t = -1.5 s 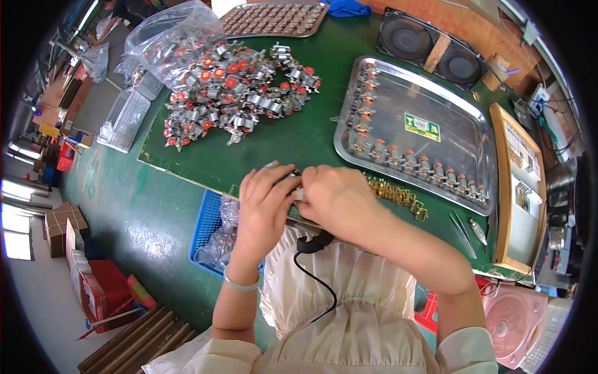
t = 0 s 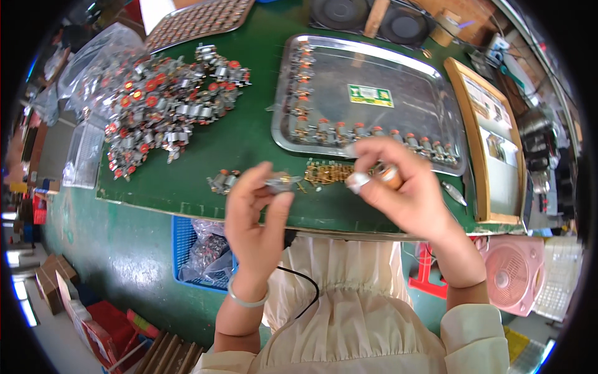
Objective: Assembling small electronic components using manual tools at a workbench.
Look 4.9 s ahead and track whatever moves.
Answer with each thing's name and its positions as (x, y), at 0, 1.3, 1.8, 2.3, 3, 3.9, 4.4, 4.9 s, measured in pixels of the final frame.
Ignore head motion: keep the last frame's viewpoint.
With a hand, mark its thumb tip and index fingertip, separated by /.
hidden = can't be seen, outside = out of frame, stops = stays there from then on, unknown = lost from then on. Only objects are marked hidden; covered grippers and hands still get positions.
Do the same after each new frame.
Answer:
small metal meter movement with red cap: (280, 182) (340, 202) (338, 200) (336, 196) (336, 197) (316, 193) (285, 176) (287, 176)
orange-handled screwdriver: (388, 175) (396, 186) (378, 182) (380, 181) (378, 182) (397, 193) (352, 212) (347, 213)
left hand: (282, 192)/(268, 166) (330, 206)/(327, 191) (327, 201)/(326, 189) (326, 196)/(325, 184) (325, 196)/(325, 186) (312, 205)/(302, 182) (273, 184)/(270, 155) (278, 188)/(266, 158)
right hand: (360, 185)/(361, 159) (373, 197)/(367, 160) (355, 200)/(345, 164) (355, 197)/(347, 158) (350, 202)/(348, 151) (366, 197)/(366, 154) (347, 223)/(346, 199) (360, 197)/(331, 208)

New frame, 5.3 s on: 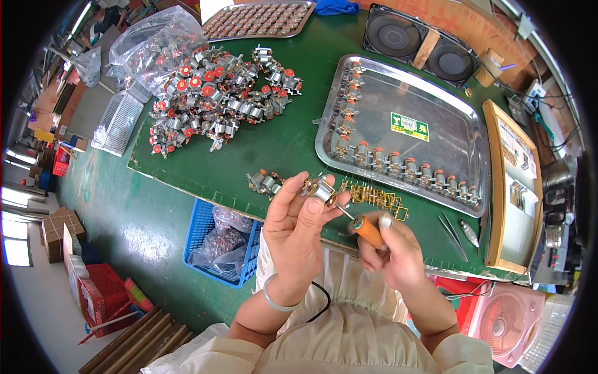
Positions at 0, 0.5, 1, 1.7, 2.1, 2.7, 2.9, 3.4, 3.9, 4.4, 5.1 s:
small metal meter movement with red cap: (321, 191) (320, 192) (344, 204) (364, 221) (367, 221) (365, 220) (365, 220) (361, 217) (364, 217) (370, 217) (348, 187)
orange-handled screwdriver: (367, 231) (360, 228) (427, 218) (408, 195) (410, 196) (399, 196) (402, 201) (422, 218) (421, 216) (430, 217) (394, 242)
left hand: (312, 203)/(302, 171) (310, 205)/(299, 172) (339, 217)/(335, 184) (361, 231)/(366, 212) (362, 231)/(367, 212) unknown
right hand: (381, 219)/(365, 235) (390, 209)/(366, 234) (424, 222)/(435, 201) (403, 200)/(412, 159) (404, 197)/(412, 158) (405, 205)/(406, 164) (401, 211)/(408, 178) (417, 203)/(437, 202) (393, 209)/(385, 199) (410, 208)/(397, 201) (384, 242)/(392, 226)

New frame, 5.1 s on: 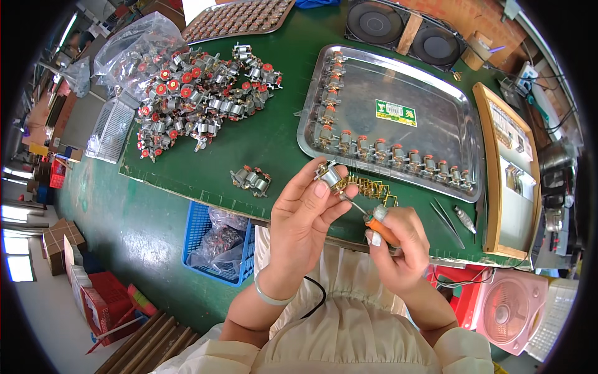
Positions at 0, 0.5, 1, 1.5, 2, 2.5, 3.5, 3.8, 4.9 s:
small metal meter movement with red cap: (330, 178) (331, 175) (333, 184) (335, 191) (336, 185) (348, 210) (353, 218) (353, 219) (357, 216)
orange-handled screwdriver: (382, 231) (372, 221) (371, 229) (371, 233) (369, 231) (432, 216) (390, 191) (393, 187) (406, 204)
left hand: (319, 182)/(323, 156) (320, 180)/(322, 155) (317, 190)/(320, 158) (329, 206)/(319, 166) (331, 197)/(322, 161) (342, 224)/(343, 195) (346, 228)/(355, 208) stops
right hand: (372, 232)/(377, 215) (373, 222)/(371, 212) (385, 218)/(356, 211) (387, 223)/(356, 216) (386, 220)/(355, 214) (420, 226)/(434, 204) (396, 201)/(390, 169) (372, 205)/(388, 173) (383, 196)/(420, 193)

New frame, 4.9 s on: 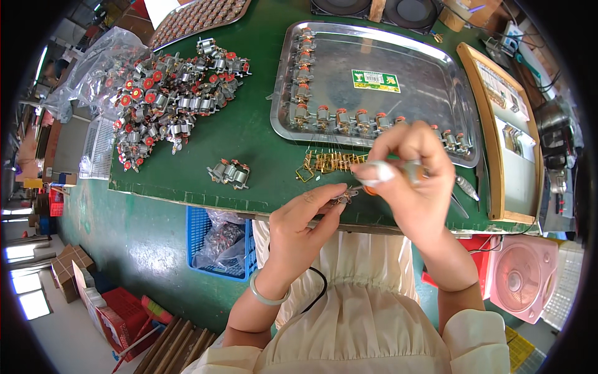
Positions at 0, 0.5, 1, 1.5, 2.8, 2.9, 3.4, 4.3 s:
small metal meter movement with red cap: (344, 196) (332, 188) (341, 188) (354, 198) (350, 178) (354, 178) (324, 174) (327, 183)
orange-handled screwdriver: (392, 178) (385, 201) (394, 203) (401, 186) (398, 184) (400, 188) (439, 191) (387, 189)
metal tweezers: (459, 206) (459, 206) (459, 206) (459, 206) (459, 206) (459, 206) (422, 172) (373, 219)
left hand: (338, 209)/(339, 185) (308, 183)/(320, 163) (320, 189)/(318, 169) (335, 201)/(335, 182) (332, 187)/(328, 171) (334, 186)/(333, 170) (306, 180)/(308, 174) (330, 204)/(314, 186)
right hand: (365, 172)/(407, 164) (357, 206)/(346, 186) (359, 203)/(347, 184) (375, 200)/(355, 200) (370, 191)/(359, 175) (374, 197)/(362, 180) (427, 195)/(434, 180) (374, 210)/(357, 214)

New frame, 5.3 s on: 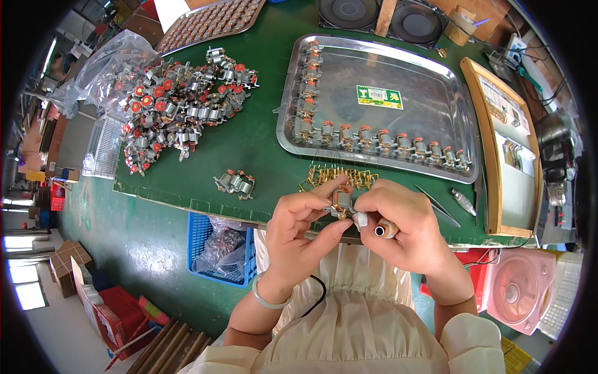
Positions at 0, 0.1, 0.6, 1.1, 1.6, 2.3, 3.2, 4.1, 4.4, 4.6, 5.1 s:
small metal meter movement with red cap: (342, 203) (341, 203) (333, 203) (335, 201) (348, 194) (359, 192) hidden (327, 110) stops
small metal meter movement with red cap: (246, 187) (246, 187) (246, 187) (246, 187) (246, 187) (246, 187) (246, 187) (262, 185) (253, 188) (261, 187) (291, 182)
orange-handled screwdriver: (386, 228) (386, 226) (420, 223) (474, 215) (416, 244) (461, 215) (342, 120) (291, 179) (301, 180) (303, 195) (335, 188)
gray tape-wrapped socket tool: (462, 201) (462, 201) (462, 201) (462, 201) (390, 212) (447, 202) hidden (429, 203) stops
left hand: (345, 226)/(324, 202) (344, 225)/(324, 201) (340, 227)/(324, 204) (345, 217)/(334, 207) (357, 210)/(349, 201) (365, 211)/(350, 189) (219, 184)/(220, 162) (262, 196)/(259, 171) (262, 195)/(255, 171) (271, 194)/(265, 171) (288, 190)/(280, 168)
right hand: (365, 228)/(366, 212) (363, 227)/(365, 211) (399, 214)/(406, 193) (464, 217)/(470, 202) (399, 225)/(408, 208) (453, 213)/(457, 197) (351, 119)/(348, 114) (279, 204)/(285, 185) (269, 195)/(272, 177) (289, 192)/(273, 175) (318, 194)/(316, 175)

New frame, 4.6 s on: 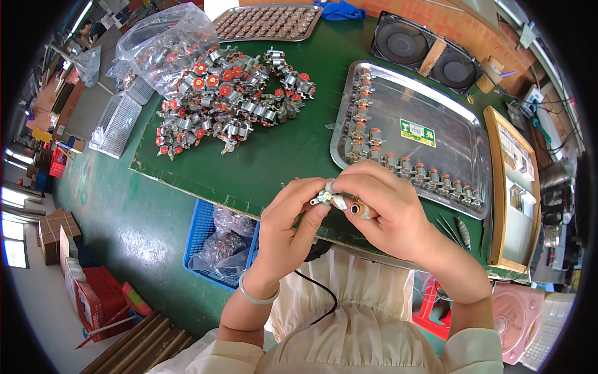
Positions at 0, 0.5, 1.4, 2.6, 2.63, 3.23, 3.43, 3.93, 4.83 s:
small metal meter movement with red cap: (325, 197) (351, 197) (386, 210) (386, 210) (384, 210) (383, 206) (381, 207) (385, 210) (369, 198)
orange-handled screwdriver: (363, 210) (386, 209) (477, 249) (429, 253) (430, 250) (422, 249) (425, 244) (420, 254) (455, 243)
gray tape-wrapped socket tool: (463, 232) (463, 232) (471, 232) (407, 236) (405, 235) (404, 234) (402, 232) (404, 238) (440, 228)
left hand: (325, 205)/(325, 183) (337, 204)/(339, 182) (372, 208)/(370, 197) (370, 214)/(369, 204) (368, 212)/(369, 204) (365, 207)/(367, 200) (365, 208)/(364, 201) (369, 211)/(366, 204) (357, 199)/(357, 195)
right hand: (346, 206)/(341, 188) (368, 211)/(372, 195) (467, 246)/(475, 231) (406, 248)/(406, 235) (408, 248)/(408, 236) (404, 241)/(406, 236) (403, 248)/(404, 236) (400, 244)/(401, 238) (437, 243)/(448, 236)

